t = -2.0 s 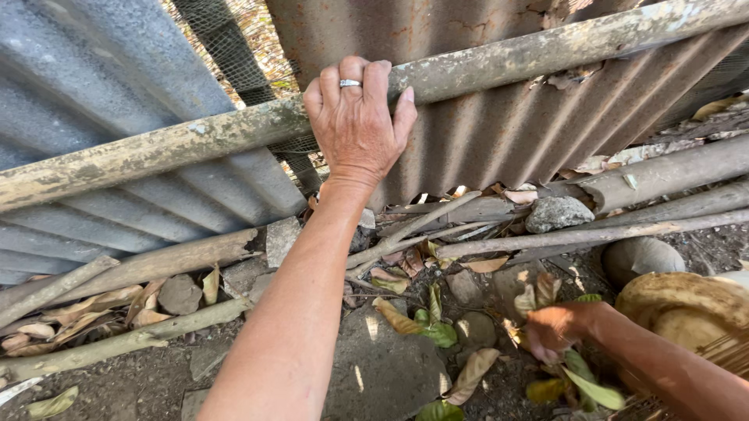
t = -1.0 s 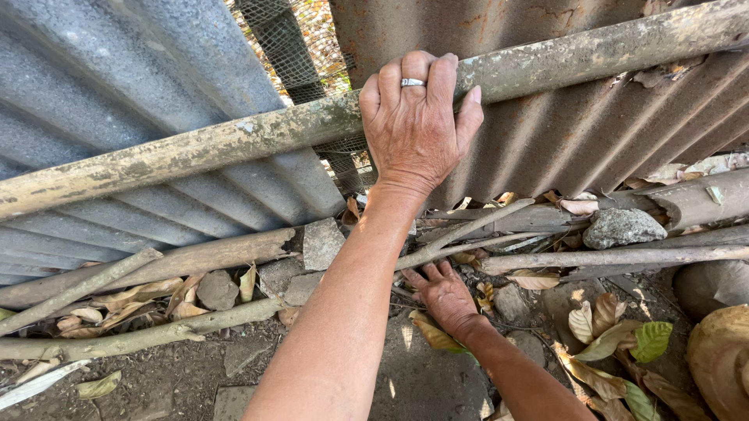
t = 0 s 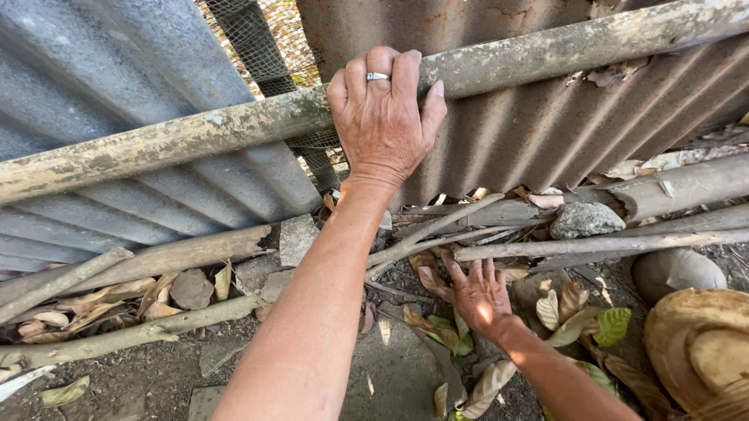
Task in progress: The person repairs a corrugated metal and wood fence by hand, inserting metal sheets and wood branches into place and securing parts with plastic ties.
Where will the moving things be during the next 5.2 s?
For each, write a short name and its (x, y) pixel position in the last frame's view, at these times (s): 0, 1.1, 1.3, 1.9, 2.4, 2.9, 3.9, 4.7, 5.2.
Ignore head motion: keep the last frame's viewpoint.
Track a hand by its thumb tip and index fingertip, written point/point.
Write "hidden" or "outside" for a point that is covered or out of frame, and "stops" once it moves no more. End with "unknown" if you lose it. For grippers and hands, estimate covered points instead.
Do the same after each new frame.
long yellow-brown leaf: (426, 324) (426, 324) (460, 383) hidden hidden hidden hidden hidden hidden
small brown dry leaf: hidden hidden hidden hidden (444, 256) (445, 254) (451, 273) hidden hidden
left hand: (440, 86)/(412, 55) (446, 91)/(418, 60) (442, 90)/(415, 59) (440, 83)/(412, 52) (438, 85)/(408, 54) (434, 85)/(407, 55) (438, 78)/(409, 47) (436, 77)/(406, 45) (442, 70)/(411, 39)
right hand: (443, 291)/(445, 252) (472, 291)/(455, 280) (494, 330)/(484, 316) (462, 273)/(445, 248) (465, 271)/(460, 269) (485, 316)/(475, 324) (475, 283)/(470, 280) (486, 262)/(485, 257) (507, 304)/(494, 300)

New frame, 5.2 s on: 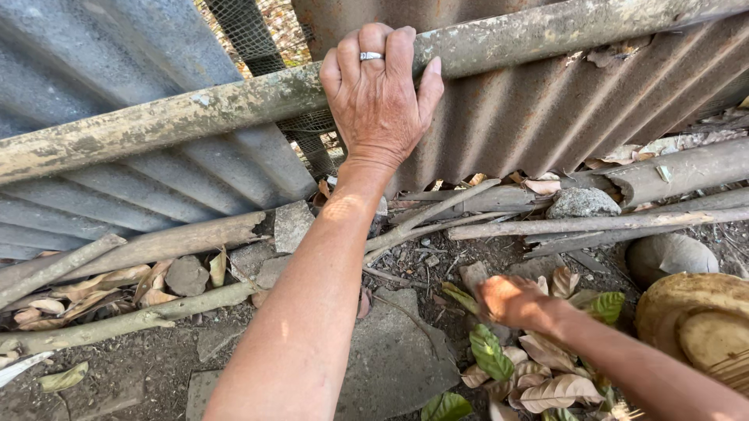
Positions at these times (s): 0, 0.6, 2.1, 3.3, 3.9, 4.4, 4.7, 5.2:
pinkish curled dry leaf: (541, 185) (541, 185) (574, 139) hidden hidden hidden hidden hidden
left hand: (437, 65)/(405, 34) (444, 57)/(411, 27) (525, 32)/outside (528, 35)/outside (525, 35)/outside (522, 32)/outside (514, 35)/outside (514, 38)/outside
right hand: (504, 305)/(491, 301) (472, 365)/(457, 349) (542, 193)/(534, 164) (540, 183)/(529, 174) (579, 160)/(567, 162) (591, 157)/(590, 157) (567, 155)/(571, 146) (556, 164)/(577, 154)

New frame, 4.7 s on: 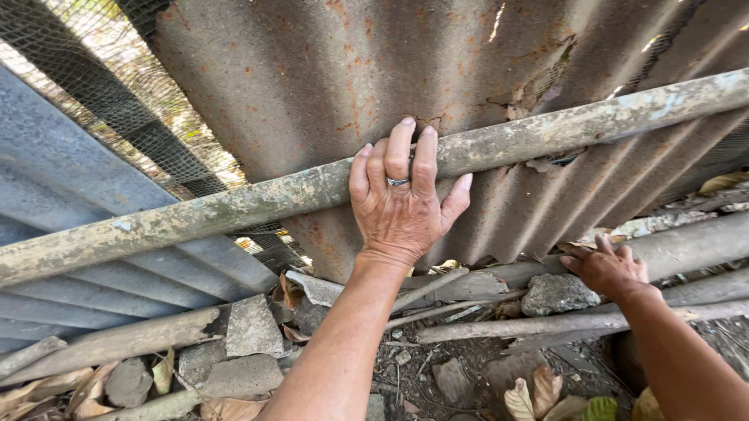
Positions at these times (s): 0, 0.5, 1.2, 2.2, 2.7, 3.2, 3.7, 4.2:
grey broken sheet fragment: (316, 289) (316, 289) (316, 289) (316, 289) (316, 289) (316, 289) (497, 287) (498, 287)
left hand: (468, 176)/(430, 128) (470, 178)/(431, 127) (509, 198)/(488, 118) (501, 235)/(490, 125) (497, 240)/(490, 128) (469, 243)/(457, 135) (463, 247)/(452, 140) (468, 240)/(457, 135)
right hand: (565, 262)/(569, 250) (555, 271)/(577, 259) (513, 371)/(499, 346) (396, 273)/(396, 268) (377, 297)/(378, 268) (560, 288)/(576, 259) (517, 275)/(520, 269) (519, 280)/(529, 263)

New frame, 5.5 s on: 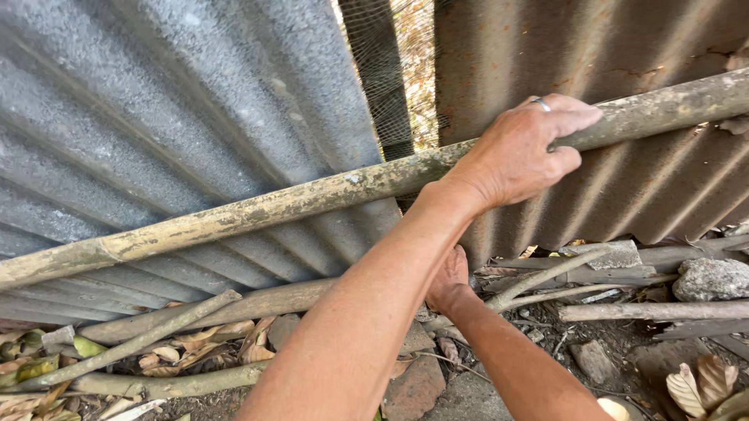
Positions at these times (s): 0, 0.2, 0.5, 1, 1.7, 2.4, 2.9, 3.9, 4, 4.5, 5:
large orange-brown dry leaf: (398, 368) (398, 368) (398, 368) (398, 368) (398, 368) (398, 368) (398, 368) (398, 368) (398, 368) outside outside
left hand: (567, 151)/(598, 113) (574, 155)/(603, 112) (575, 159)/(603, 118) (570, 157)/(596, 119) (565, 163)/(589, 127) (555, 165)/(576, 139) (430, 216)/(450, 162) (433, 218)/(443, 163) (435, 217)/(444, 162) (433, 219)/(442, 166) (414, 206)/(450, 170)
right hand: (412, 265)/(418, 244) (411, 265)/(415, 245) (420, 263)/(420, 247) outside (447, 312)/(445, 311) outside (344, 358)/(340, 350) (429, 378)/(420, 365) (431, 369)/(419, 355) outside (357, 394)/(346, 377)

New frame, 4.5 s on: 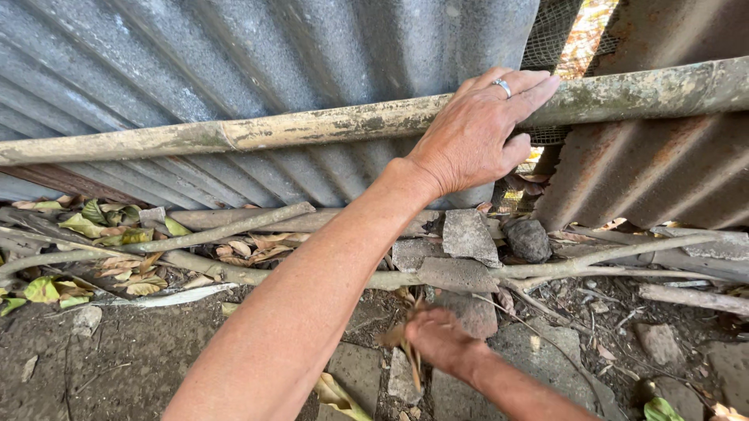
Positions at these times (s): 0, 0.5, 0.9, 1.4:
large orange-brown dry leaf: (400, 334) (426, 357) (426, 357) hidden
left hand: (521, 139)/(553, 75) (504, 121)/(562, 81) (486, 141)/(556, 88) (479, 134)/(544, 78)
right hand: (411, 340)/(418, 344) (394, 298)/(386, 282) (337, 263)/(335, 245) (332, 264)/(332, 249)

